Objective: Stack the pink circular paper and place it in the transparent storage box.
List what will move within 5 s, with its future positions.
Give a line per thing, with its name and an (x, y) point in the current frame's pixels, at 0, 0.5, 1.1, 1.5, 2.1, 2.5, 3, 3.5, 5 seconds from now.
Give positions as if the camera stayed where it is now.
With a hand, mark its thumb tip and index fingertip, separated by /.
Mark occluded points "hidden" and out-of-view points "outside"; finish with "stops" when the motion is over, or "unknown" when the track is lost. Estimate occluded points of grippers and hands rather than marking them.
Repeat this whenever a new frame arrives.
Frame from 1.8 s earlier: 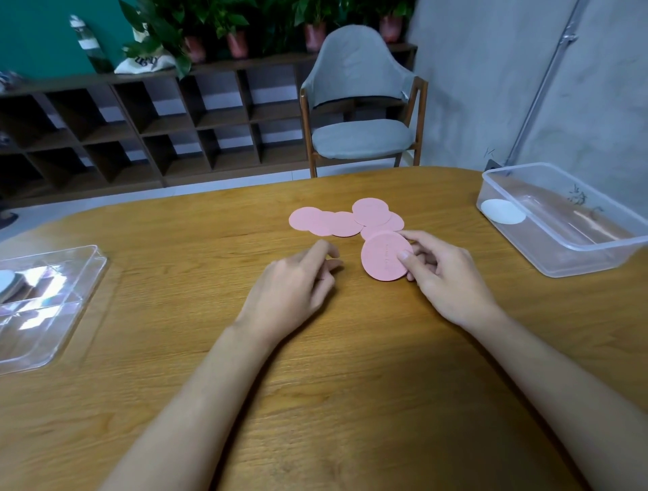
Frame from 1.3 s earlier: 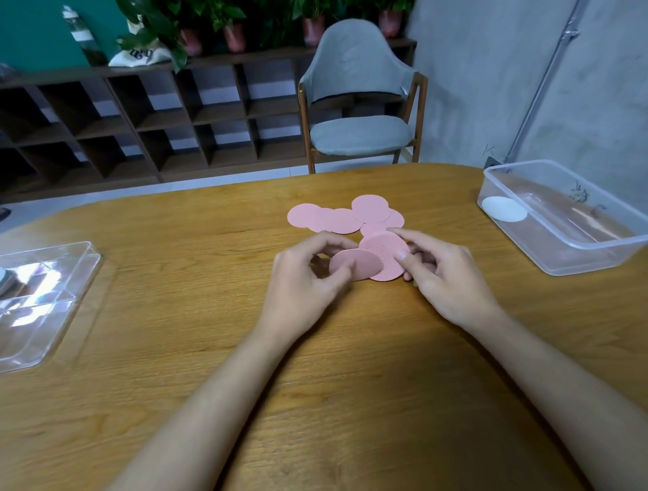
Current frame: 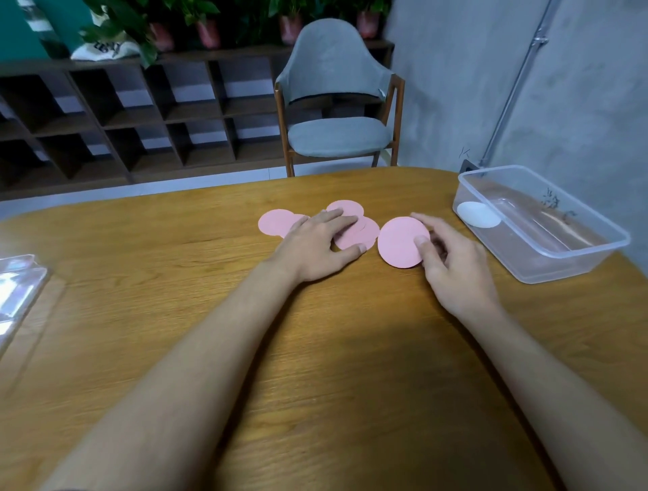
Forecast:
stack of pink paper circles: (403, 242) (397, 244) (386, 245) (387, 246) (398, 242) (395, 241) (376, 249) (393, 244) (376, 250)
pink paper circle: (352, 238) (342, 248) (369, 255) hidden hidden hidden hidden hidden hidden
pink paper circle: (367, 228) (367, 228) (354, 240) (347, 246) (351, 247) (352, 251) (368, 259) hidden hidden
pink paper circle: hidden hidden hidden hidden (352, 261) (351, 260) (350, 259) (349, 258) (374, 256)
left hand: (362, 245)/(354, 214) (343, 255)/(337, 250) (352, 252)/(353, 240) (363, 254)/(354, 226) (340, 250)/(344, 242) (341, 251)/(346, 238) (360, 251)/(350, 233) (354, 263)/(346, 261) (367, 249)/(359, 228)
right hand: (422, 237)/(415, 212) (415, 240)/(412, 210) (405, 244)/(390, 214) (407, 244)/(402, 212) (416, 240)/(409, 214) (413, 241)/(406, 208) (394, 251)/(384, 218) (411, 242)/(403, 213) (394, 250)/(389, 218)

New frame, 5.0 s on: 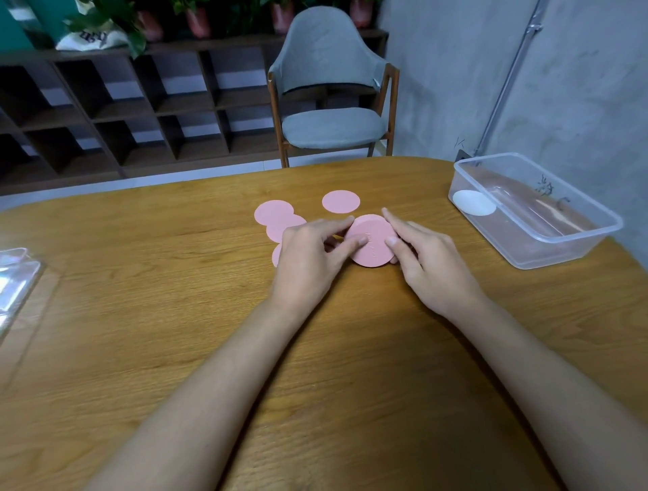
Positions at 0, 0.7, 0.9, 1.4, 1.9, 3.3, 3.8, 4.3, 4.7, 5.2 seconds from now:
stack of pink paper circles: (373, 239) (396, 227) (395, 227) (381, 234) (361, 243) (341, 235) (324, 251) (332, 245) (344, 236) (341, 237)
pink paper circle: (340, 201) (345, 204) (348, 209) (341, 237) (360, 246) hidden hidden hidden hidden hidden
pink paper circle: (277, 255) (277, 255) (277, 255) hidden hidden (310, 250) (318, 251) hidden hidden hidden
pink paper circle: (285, 227) (285, 227) (285, 227) (285, 227) (285, 227) (285, 227) (285, 227) (285, 227) (288, 233) (291, 247)
left hand: (364, 237)/(355, 217) (350, 214)/(337, 205) (348, 213)/(337, 212) (327, 239)/(330, 231) (347, 243)/(337, 219) (299, 255)/(299, 256) (311, 259)/(300, 229) (300, 238)/(292, 220) (301, 241)/(287, 224) (276, 248)/(283, 230)
right hand: (391, 238)/(385, 207) (414, 225)/(411, 202) (413, 225)/(409, 202) (397, 232)/(389, 206) (388, 237)/(375, 210) (353, 236)/(352, 204) (351, 244)/(330, 213) (347, 243)/(346, 212) (359, 235)/(361, 206) (357, 235)/(352, 207)

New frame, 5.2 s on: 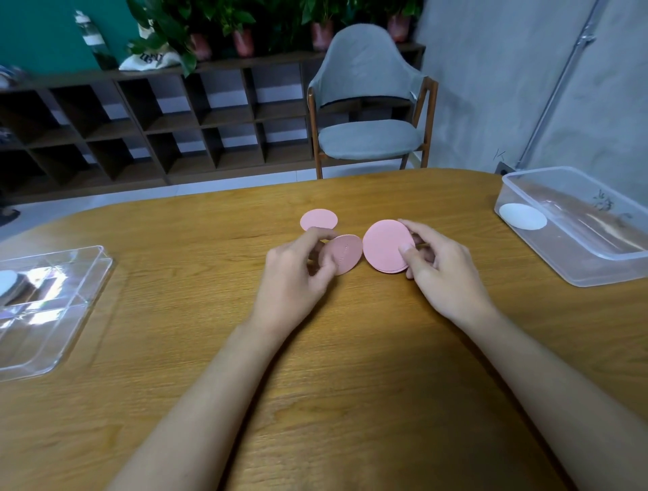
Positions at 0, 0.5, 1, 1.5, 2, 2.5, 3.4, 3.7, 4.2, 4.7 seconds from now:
stack of pink paper circles: (388, 246) (387, 245) (365, 255) (371, 255) (379, 250) (379, 250) (371, 254) (356, 259) (354, 259) (319, 281)
pink paper circle: (341, 254) (347, 264) (364, 261) (371, 264) hidden hidden hidden hidden hidden hidden
pink paper circle: (319, 220) (319, 220) (319, 220) (319, 220) (321, 220) (319, 241) (345, 262) (354, 260) hidden hidden
left hand: (326, 254)/(334, 237) (336, 261)/(344, 246) (353, 257)/(344, 233) (359, 258)/(351, 233) (335, 234)/(316, 207) (308, 248)/(311, 241) (333, 263)/(334, 251) (343, 261)/(336, 235) (340, 263)/(330, 230) (308, 289)/(303, 268)
right hand: (405, 244)/(400, 217) (403, 245)/(401, 207) (395, 253)/(378, 219) (386, 256)/(382, 228) (391, 254)/(391, 225) (392, 253)/(390, 225) (384, 255)/(377, 217) (387, 258)/(368, 224) (360, 271)/(374, 225) (339, 284)/(332, 266)

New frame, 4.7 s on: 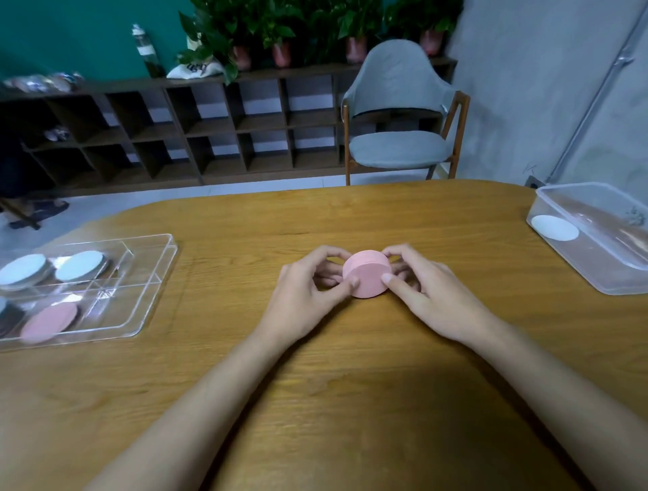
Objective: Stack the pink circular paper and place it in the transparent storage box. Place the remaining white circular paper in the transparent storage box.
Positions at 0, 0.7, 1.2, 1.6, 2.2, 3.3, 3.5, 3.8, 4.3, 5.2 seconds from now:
stack of pink paper circles: (367, 273) (107, 306) (14, 308) (32, 316) hidden hidden hidden hidden hidden (39, 318)
white paper circle: (555, 228) (555, 228) (555, 228) (555, 228) (555, 228) (555, 228) (555, 228) (555, 225) (581, 213) (325, 209)
left hand: (357, 280)/(353, 261) (96, 306)/(87, 289) outside (14, 310)/(8, 315) (58, 293)/(64, 264) (504, 247)/(482, 211) (497, 254)/(470, 220) (494, 254)/(469, 221) (493, 253)/(469, 221) (298, 214)/(291, 220)
right hand: (384, 277)/(377, 261) (130, 296)/(130, 281) (38, 291)/(45, 284) (55, 299)/(76, 308) (99, 281)/(92, 253) (584, 204)/(568, 187) (600, 209)/(578, 199) (556, 228)/(554, 219) (577, 214)/(583, 208) (337, 203)/(336, 199)

